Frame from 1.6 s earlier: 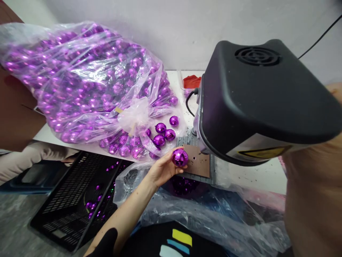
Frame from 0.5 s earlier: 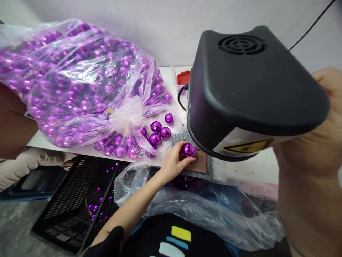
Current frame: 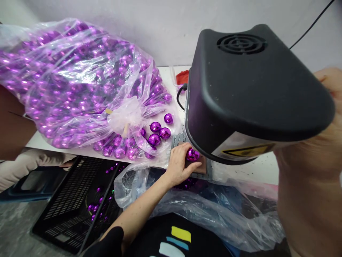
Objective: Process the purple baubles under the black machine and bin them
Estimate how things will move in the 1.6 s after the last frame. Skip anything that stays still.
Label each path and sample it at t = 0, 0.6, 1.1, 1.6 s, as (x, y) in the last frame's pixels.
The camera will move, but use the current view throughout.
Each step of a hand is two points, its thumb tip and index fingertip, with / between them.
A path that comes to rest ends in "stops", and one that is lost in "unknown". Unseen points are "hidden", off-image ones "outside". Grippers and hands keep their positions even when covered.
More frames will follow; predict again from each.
red machine lever handle: hidden (337, 114) (278, 188) (265, 191)
right hand: (287, 83)/(273, 102) (302, 100)/(275, 111) (250, 174)/(250, 170) (242, 175)/(242, 173)

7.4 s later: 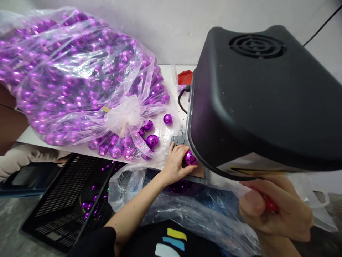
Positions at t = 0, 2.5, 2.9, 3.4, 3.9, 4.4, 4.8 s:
shiny purple bauble: (168, 119) (167, 120) (164, 132) (177, 156) (188, 158) (192, 158) (191, 157)
left hand: (198, 166)/(195, 153) (170, 122)/(171, 119) (172, 134)/(168, 126) (182, 156)/(179, 146) (194, 164)/(192, 152) (198, 165)/(195, 153) (197, 164)/(195, 152)
right hand: (244, 186)/(242, 181) (291, 100)/(277, 111) (291, 97)/(277, 110) (306, 91)/(284, 116) (305, 90)/(284, 115) (317, 90)/(282, 113) (299, 94)/(281, 115)

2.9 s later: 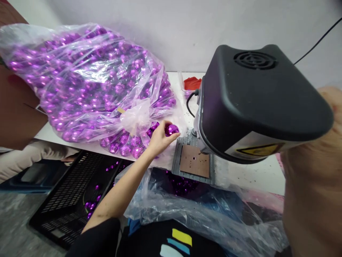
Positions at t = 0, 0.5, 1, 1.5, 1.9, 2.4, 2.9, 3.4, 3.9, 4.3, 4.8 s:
shiny purple bauble: (173, 131) (185, 153) (195, 156) stops
red machine lever handle: hidden hidden hidden hidden hidden (337, 134) (293, 185) (272, 193) (265, 194) (260, 191) hidden
left hand: (179, 134)/(175, 127) (188, 155)/(185, 146) (200, 163)/(198, 152) (204, 164)/(200, 153) (203, 163)/(200, 152) (203, 166)/(199, 152) (204, 165)/(200, 155) (203, 166)/(202, 153) stops
right hand: (287, 99)/(276, 110) (297, 94)/(282, 115) (297, 93)/(283, 115) (305, 93)/(280, 113) (292, 96)/(280, 114) (319, 128)/(283, 124) (259, 174)/(265, 170) (248, 178)/(249, 179) (244, 179)/(243, 177) (238, 176)/(237, 174) unknown

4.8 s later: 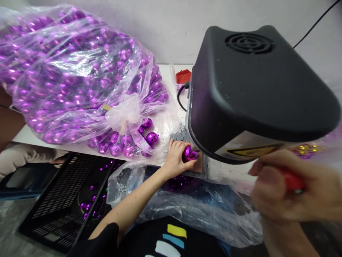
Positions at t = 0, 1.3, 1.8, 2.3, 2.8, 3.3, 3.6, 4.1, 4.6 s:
shiny purple bauble: (152, 138) (152, 138) (154, 137) (175, 154) (179, 149) (187, 152) stops
red machine lever handle: hidden hidden hidden hidden (319, 104) (317, 103) (320, 103) (325, 104) (302, 170)
left hand: (196, 162)/(193, 148) (179, 240)/(187, 212) (157, 140)/(153, 134) (172, 148)/(178, 146) (185, 153)/(182, 143) (191, 158)/(190, 146) (195, 160)/(194, 149) (197, 160)/(195, 152) (196, 161)/(194, 148)

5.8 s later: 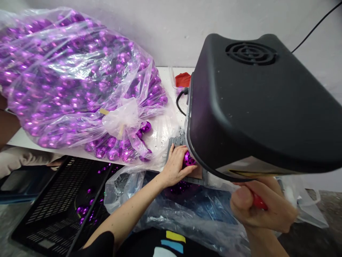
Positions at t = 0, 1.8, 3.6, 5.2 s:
shiny purple bauble: (145, 127) hidden (187, 160) (189, 159)
red machine lever handle: (258, 201) (329, 117) hidden (304, 181)
right hand: (238, 184)/(233, 182) (282, 104)/(271, 114) unknown

